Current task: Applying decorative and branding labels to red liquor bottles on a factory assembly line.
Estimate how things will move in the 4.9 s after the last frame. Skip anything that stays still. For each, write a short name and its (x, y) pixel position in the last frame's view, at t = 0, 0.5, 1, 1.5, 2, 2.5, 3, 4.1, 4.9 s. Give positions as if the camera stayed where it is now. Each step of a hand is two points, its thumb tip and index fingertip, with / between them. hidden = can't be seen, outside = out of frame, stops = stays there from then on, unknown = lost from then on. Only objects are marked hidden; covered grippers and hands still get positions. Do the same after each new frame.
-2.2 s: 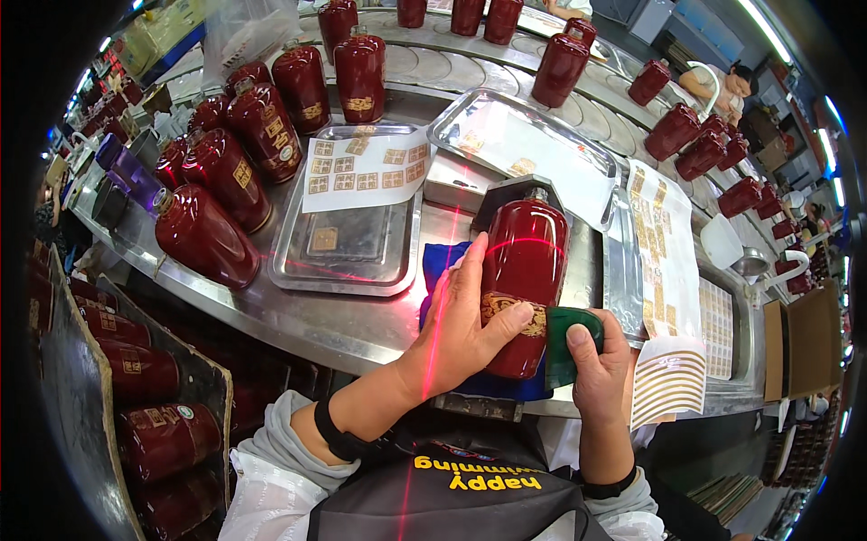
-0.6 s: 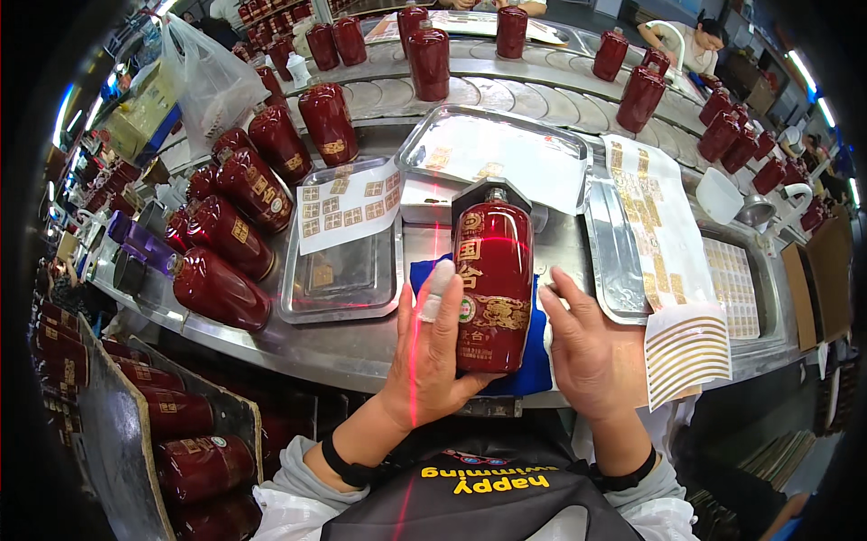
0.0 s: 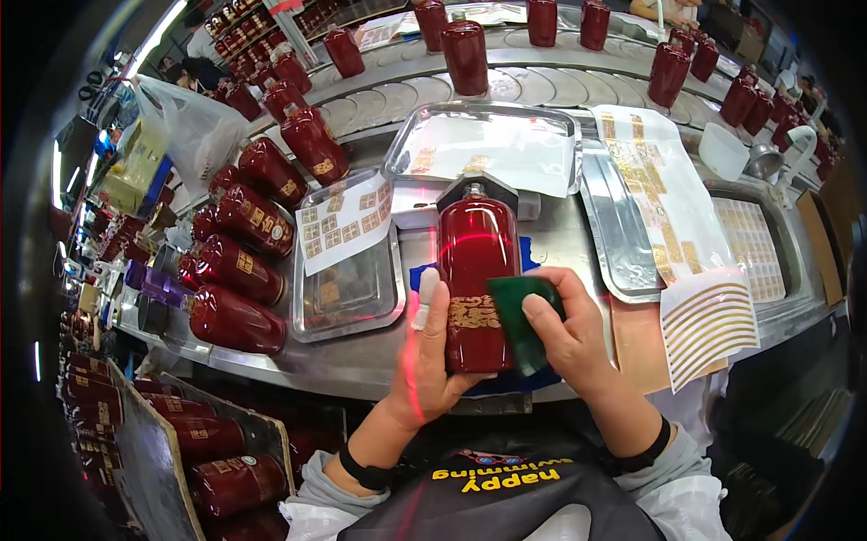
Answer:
green squeegee card: (523, 318) (555, 308) (518, 263) (523, 285) (520, 364) (507, 369) (541, 252) (525, 289) (519, 303)
left hand: (498, 373)/(449, 285) (482, 363)/(503, 313) (494, 364)/(444, 293) (492, 366)/(455, 292) (489, 371)/(433, 292) (483, 367)/(430, 291) (493, 367)/(436, 288) (504, 368)/(443, 282) (506, 372)/(441, 285)
right hand: (534, 304)/(534, 278) (558, 290)/(561, 276) (533, 293)/(539, 262) (521, 301)/(520, 275) (531, 385)/(511, 359) (527, 381)/(503, 360) (531, 259)/(535, 231) (527, 320)/(512, 292) (527, 324)/(514, 291)

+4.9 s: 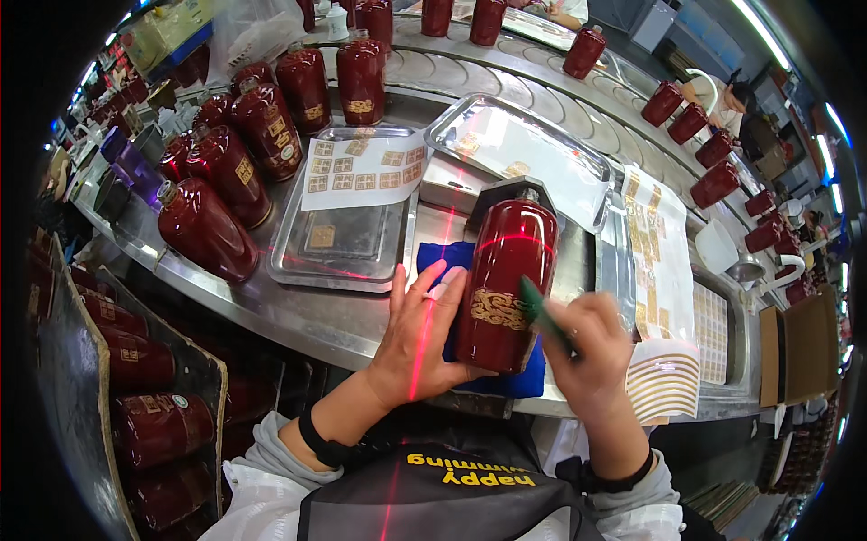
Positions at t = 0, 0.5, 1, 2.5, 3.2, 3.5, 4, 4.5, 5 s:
green squeegee card: (542, 312) (534, 329) (476, 346) hidden hidden hidden hidden hidden hidden
nearly empty white decal sheet: (528, 160) (528, 160) (528, 160) (528, 160) (531, 169) (507, 167) (492, 168) (510, 169) (525, 165)
full sheet of gold character decals: (710, 333) (710, 333) (710, 333) (710, 333) (710, 333) (701, 334) (684, 335) (717, 332) (756, 314)
left hand: (493, 373)/(461, 269) (502, 366)/(482, 263) (470, 357)/(456, 266) (446, 313)/(443, 242) (449, 152)/(450, 145) (420, 149)/(432, 143) (409, 143)/(415, 140) (429, 139)/(440, 139) (455, 123)/(457, 121)
right hand: (538, 334)/(547, 300) (531, 348)/(536, 318) (494, 378)/(502, 353) (673, 336)/(675, 312) (744, 330)/(742, 319) (728, 356)/(725, 348) (712, 363)/(712, 366) (739, 339)/(737, 341) (781, 303)/(776, 301)

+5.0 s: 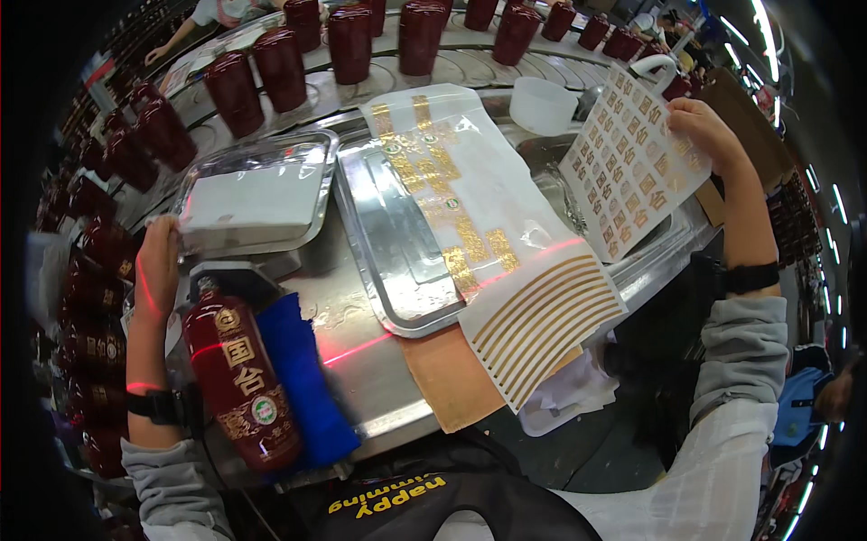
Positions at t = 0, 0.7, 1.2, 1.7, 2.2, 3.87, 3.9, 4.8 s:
green squeegee card: hidden hidden (395, 211) (391, 215) (376, 227) hidden hidden hidden
nearly empty white decal sheet: (251, 206) (86, 199) (109, 158) (248, 201) (272, 198) (257, 198) stops
full sheet of gold character decals: (633, 162) (288, 2) (271, 188) (270, 141) (261, 149) (267, 143) stops
thin gold strip decal: hidden hidden hidden hidden hidden (580, 241) (578, 241) (315, 437)
right hand: (670, 122)/(660, 123) outside (362, 171)/(366, 184) (356, 175)/(359, 183) (341, 193)/(343, 202) (528, 283)/(526, 279) (528, 281)/(527, 276) (341, 446)/(344, 438)

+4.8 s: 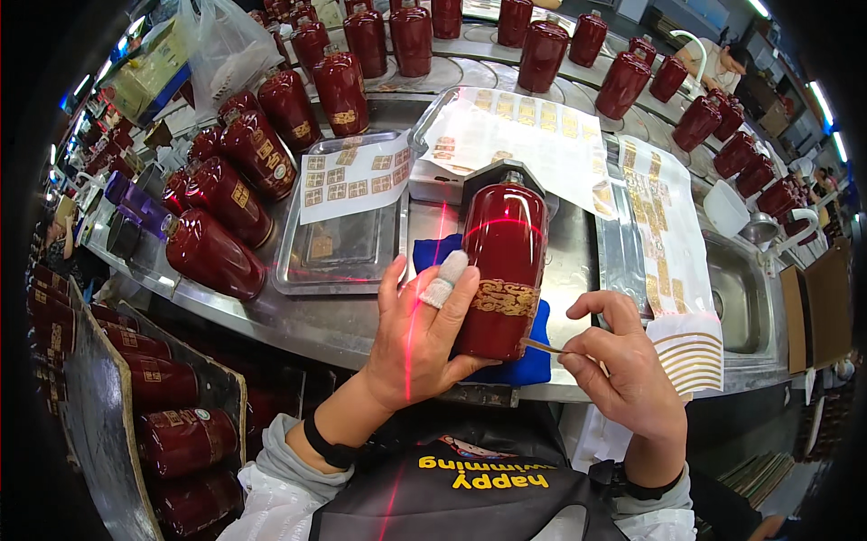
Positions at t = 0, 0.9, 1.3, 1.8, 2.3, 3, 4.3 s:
thin gold strip decal: (545, 348) (497, 348) (508, 350) (518, 354) (520, 354) (519, 353) (508, 351)
left hand: (491, 358)/(476, 270) (452, 344)/(453, 341) (487, 357)/(463, 287) (490, 341)/(461, 276) (495, 340)/(455, 272) (494, 344)/(453, 273) (474, 335)/(446, 270)
right hand: (568, 364)/(576, 356) (538, 360)/(543, 359) (549, 359)/(555, 361) (553, 364)/(557, 368) (552, 360)/(556, 364) (549, 360)/(554, 365) (541, 357)/(551, 362)

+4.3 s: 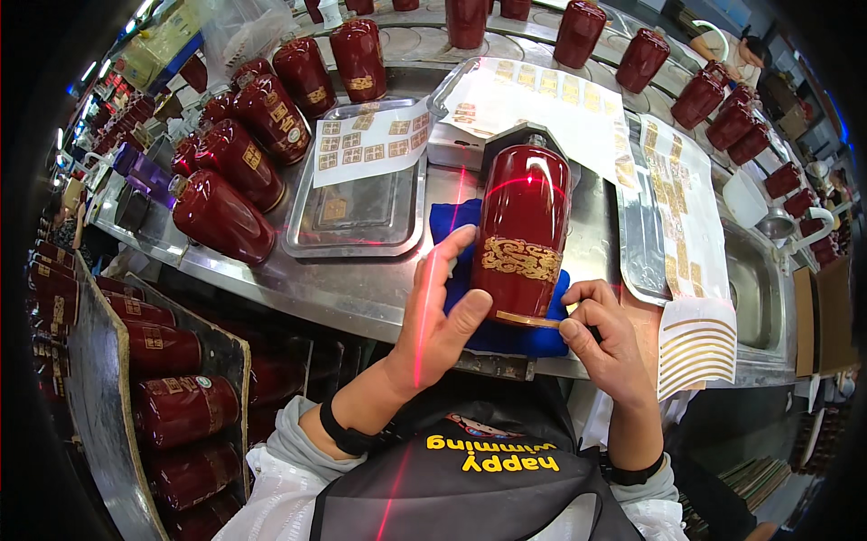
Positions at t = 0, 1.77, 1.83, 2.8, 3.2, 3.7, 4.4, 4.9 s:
left hand: (493, 300)/(464, 232) (483, 336)/(500, 345) (487, 333)/(504, 343) (485, 335)/(498, 341) (477, 340)/(488, 347) (477, 336)/(492, 346) (487, 338)/(503, 342) (486, 336)/(501, 342)

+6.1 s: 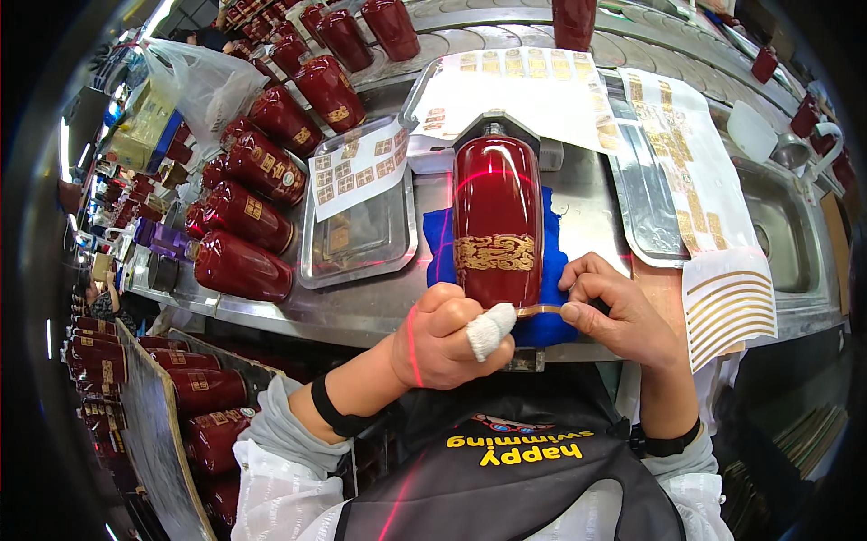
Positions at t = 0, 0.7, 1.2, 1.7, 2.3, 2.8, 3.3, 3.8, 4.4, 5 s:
green squeegee card: hidden hidden hidden hidden hidden hidden hidden (580, 324) (568, 321) (559, 283)
thin gold strip decal: (534, 310) (536, 312) (530, 312) (523, 311) (519, 312) (521, 310) (510, 313) (500, 313) (507, 314) (498, 313)
left hand: (487, 334)/(504, 343) (501, 332)/(519, 328) (495, 333)/(506, 333) (488, 337)/(502, 334) (483, 336)/(498, 334) (489, 336)/(501, 333) (502, 316)/(480, 282) (514, 321)/(473, 255) (490, 314)/(460, 251) (518, 321)/(464, 243)
right hand: (563, 317)/(579, 318) (557, 315)/(574, 316) (555, 315)/(573, 314) (550, 313)/(571, 313) (547, 309)/(564, 307) (546, 336)/(567, 321) (527, 323)/(548, 311) (585, 316)/(579, 283) (571, 320)/(556, 281) (561, 285)/(543, 255)

